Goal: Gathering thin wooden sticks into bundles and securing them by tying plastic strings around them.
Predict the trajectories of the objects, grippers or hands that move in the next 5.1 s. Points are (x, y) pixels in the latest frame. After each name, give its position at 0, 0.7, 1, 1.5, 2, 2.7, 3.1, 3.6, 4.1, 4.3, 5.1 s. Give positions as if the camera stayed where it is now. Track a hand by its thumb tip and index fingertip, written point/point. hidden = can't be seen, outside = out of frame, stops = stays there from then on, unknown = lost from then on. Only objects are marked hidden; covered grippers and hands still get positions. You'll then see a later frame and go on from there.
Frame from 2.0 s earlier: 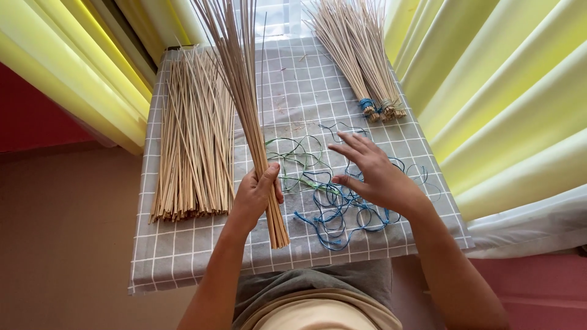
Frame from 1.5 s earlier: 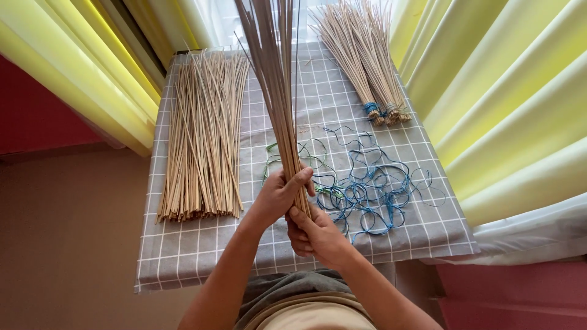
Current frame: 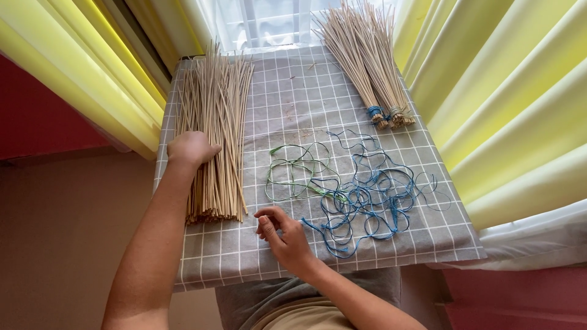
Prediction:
large pile of loose wooden sticks: (217, 136) (217, 136) (201, 137) (204, 140) (207, 139) (211, 139) stops
left hand: (221, 145)/(201, 154) (223, 151)/(193, 141) (229, 145)/(197, 147) (185, 133)/(181, 138) (199, 127)/(186, 125) (208, 128)/(200, 118) (218, 132)/(200, 119) (205, 134)/(198, 121) (208, 131)/(197, 120) (220, 135)/(206, 119) (215, 132)/(204, 118)
right hand: (261, 221)/(256, 218) (233, 186)/(231, 179) (217, 171)/(226, 156) (206, 179)/(226, 158) (208, 182)/(223, 159) (201, 180)/(221, 158) (200, 181)/(220, 157) (203, 177)/(222, 155) (215, 184)/(220, 160) (200, 183)/(220, 161) (216, 171)/(223, 155)

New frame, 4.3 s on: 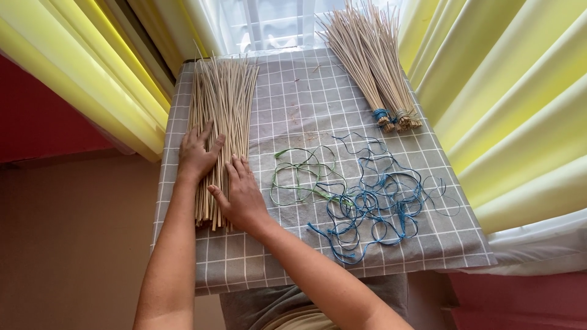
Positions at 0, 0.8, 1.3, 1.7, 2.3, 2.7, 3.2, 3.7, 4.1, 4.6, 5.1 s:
stick bundle with blue binding: (360, 70) (360, 70) (360, 70) (360, 70) (360, 70) (361, 64) (365, 59) (381, 45) (376, 79) (373, 109) (342, 113)
blue plastic string: hidden hidden hidden hidden hidden hidden hidden hidden hidden (401, 230) (361, 217)
left hand: (226, 137)/(212, 121) (222, 133)/(210, 120) (213, 131)/(206, 120) (218, 135)/(209, 120) (218, 147)/(219, 128) (276, 225)/(287, 213) (287, 224)/(287, 210) (280, 188)/(282, 179) (252, 149)/(251, 148) (256, 150)/(249, 137) (300, 145)/(304, 129)
right hand: (207, 185)/(227, 163) (223, 174)/(230, 157) (204, 253)/(197, 203) (205, 231)/(200, 191) (346, 104)/(352, 105) (362, 104)/(385, 95) (375, 81)/(383, 83) (399, 94)/(421, 91) (413, 170)/(405, 175) (399, 196)/(378, 203) (358, 184)/(341, 193)

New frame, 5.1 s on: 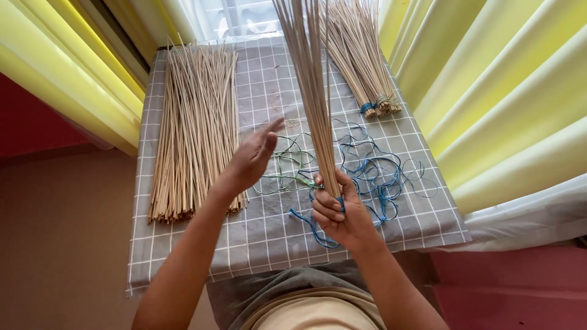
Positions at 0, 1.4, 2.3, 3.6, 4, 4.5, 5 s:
stick bundle with blue binding: (315, 99) (264, 104) (285, 107) (221, 95) (166, 90) (136, 106) (163, 92)
blue plastic string: (339, 204) (293, 212) (280, 215) (296, 209) (286, 193) (310, 178) (308, 184)
left hand: (276, 134)/(281, 117) (281, 111)/(286, 108) (298, 123)/(299, 116) (249, 117)/(255, 112) (197, 104)/(204, 98) (176, 116)/(186, 108) (213, 119)/(221, 110)
right hand: (337, 171)/(320, 181) (293, 230)/(304, 196) (288, 218)/(287, 213) (304, 192)/(293, 188) (306, 200)/(298, 199) (375, 161)/(359, 160) (306, 190)/(303, 174)

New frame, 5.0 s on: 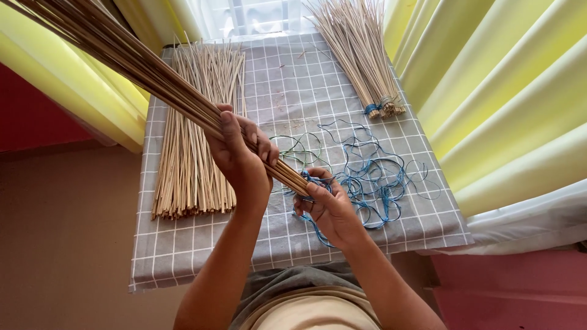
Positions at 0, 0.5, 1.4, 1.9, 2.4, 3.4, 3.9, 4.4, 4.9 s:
stick bundle with blue binding: (174, 90) (152, 101) (220, 105) (269, 107) (236, 90) (170, 98) (159, 92) (197, 114) (201, 127)
blue plastic string: (313, 184) (340, 184) (363, 183) hidden hidden hidden hidden hidden hidden
left hand: (222, 117)/(230, 108) (180, 109)/(190, 100) (239, 125)/(250, 124) (288, 142)/(298, 141) (268, 143)/(255, 158) (184, 93)/(178, 98) (194, 108)/(183, 121) (207, 128)/(191, 140) (214, 136)/(188, 130)
right hand: (311, 189)/(308, 173) (345, 171)/(339, 166) (359, 196)/(358, 142) (292, 203)/(285, 204) (252, 207)/(260, 208) (323, 180)/(321, 175) (386, 130)/(380, 132) (350, 94)/(347, 100) (288, 170)/(285, 166)

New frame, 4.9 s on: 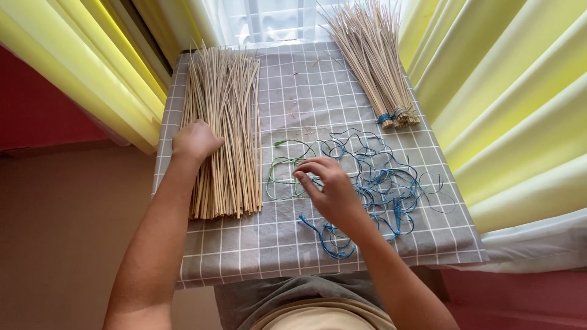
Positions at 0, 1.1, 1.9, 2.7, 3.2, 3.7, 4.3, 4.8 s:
left hand: (225, 140)/(200, 133) (220, 130)/(210, 112) (229, 138)/(214, 116) (221, 140)/(216, 114) (223, 141)/(216, 116) (218, 135)/(212, 112) (217, 133)/(218, 117) (223, 150)/(225, 136)
right hand: (297, 175)/(295, 171) (208, 152)/(227, 137) (212, 157)/(228, 138) (208, 161)/(222, 138) (213, 162)/(225, 142) (212, 167)/(218, 143) (213, 164)/(221, 145) (222, 150)/(231, 135)

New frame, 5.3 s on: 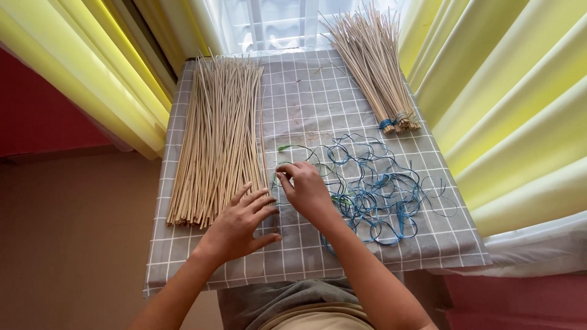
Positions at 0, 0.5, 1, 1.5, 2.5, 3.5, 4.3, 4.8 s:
stick bundle with pale binding: (389, 73) (389, 73) (389, 73) (389, 73) (389, 73) (386, 68) (429, 57) (307, 112)
green plastic string: (302, 162) (304, 169) (313, 171) (316, 179) stops
left hand: (282, 237)/(276, 211) (268, 209)/(265, 197) (271, 220)/(270, 198) (270, 189)/(266, 175) (262, 146)/(257, 134) (289, 192)/(294, 188) (288, 190)/(292, 179) (322, 142)/(344, 129)
right hand: (278, 176)/(276, 171) (287, 185)/(284, 180) (292, 201)/(290, 194) (301, 217)/(297, 206) (358, 163)/(353, 158) (392, 95)/(407, 89) (451, 96)/(467, 96) (345, 180)/(327, 187)

